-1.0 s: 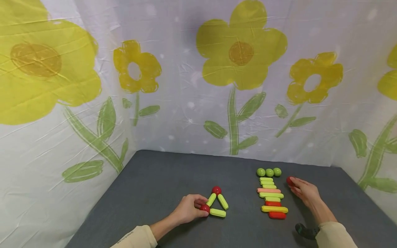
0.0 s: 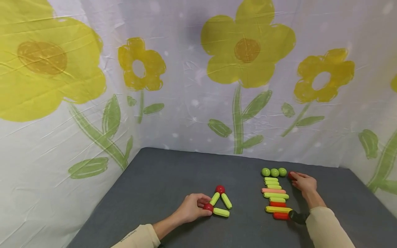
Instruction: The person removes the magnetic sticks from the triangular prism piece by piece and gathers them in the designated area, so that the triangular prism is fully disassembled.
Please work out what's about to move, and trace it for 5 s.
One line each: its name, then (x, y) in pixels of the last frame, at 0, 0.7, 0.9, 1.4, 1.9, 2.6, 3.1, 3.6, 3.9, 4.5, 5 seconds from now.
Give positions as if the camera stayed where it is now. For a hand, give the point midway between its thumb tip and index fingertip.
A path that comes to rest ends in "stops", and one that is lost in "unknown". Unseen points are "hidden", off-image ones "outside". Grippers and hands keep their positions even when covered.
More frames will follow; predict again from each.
right hand: (287, 172) (287, 171) (289, 171) (290, 172) (290, 173) (290, 173) (293, 174) (294, 174) (282, 171) (257, 179) (237, 186)

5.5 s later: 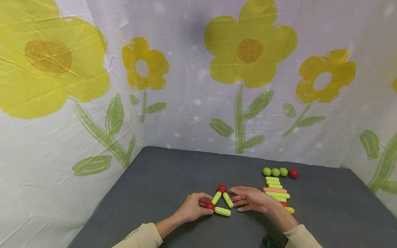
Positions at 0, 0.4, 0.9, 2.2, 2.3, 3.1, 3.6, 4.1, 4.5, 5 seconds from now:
short lime-green magnetic stick: (228, 200) (228, 200) (228, 199) (230, 200) (230, 200) (249, 194) (261, 197) (271, 203) (277, 208) (282, 214)
right hand: (227, 188) (225, 189) (219, 193) (221, 193) (222, 193) (244, 188) (257, 190) (268, 197) (274, 202) (280, 209)

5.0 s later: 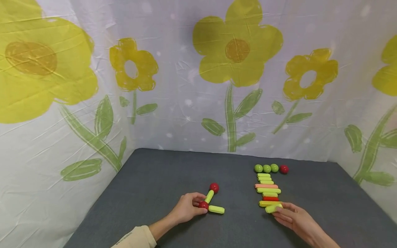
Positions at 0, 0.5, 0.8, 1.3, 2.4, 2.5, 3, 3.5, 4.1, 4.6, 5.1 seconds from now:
short lime-green magnetic stick: (274, 209) (278, 215) (280, 215) (276, 215) stops
right hand: (272, 205) (274, 210) (278, 213) (278, 214) (264, 218) (260, 216) (240, 203) (224, 197) (210, 198) (208, 207) (208, 209)

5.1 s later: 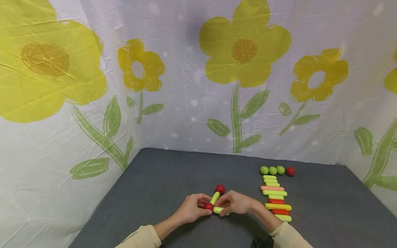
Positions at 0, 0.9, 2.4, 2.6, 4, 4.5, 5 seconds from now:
short lime-green magnetic stick: (221, 211) (225, 210) (251, 206) (256, 207) (283, 217) (286, 222) (286, 225)
right hand: (213, 210) (216, 206) (241, 198) (246, 199) (278, 208) (282, 215) (284, 223)

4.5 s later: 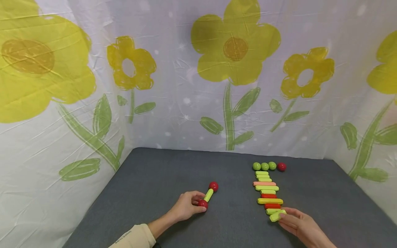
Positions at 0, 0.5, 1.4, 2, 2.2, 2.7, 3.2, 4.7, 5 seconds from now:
right hand: (274, 209) (276, 217) (279, 220) (267, 223) (263, 220) (246, 204) (231, 189) (210, 182) (209, 181)

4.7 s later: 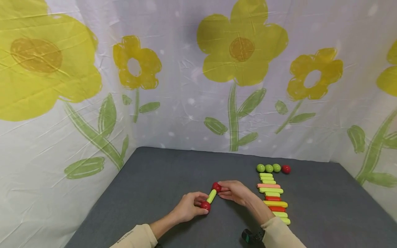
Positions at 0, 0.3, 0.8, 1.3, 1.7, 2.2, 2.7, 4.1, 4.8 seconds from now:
red magnetic ball: (216, 187) (217, 187) (218, 188) (220, 187) (222, 184) (234, 178) (256, 170) (300, 171) (296, 170)
right hand: (214, 183) (212, 182) (213, 182) (215, 182) (217, 180) (230, 174) (253, 167) (294, 167) (293, 168)

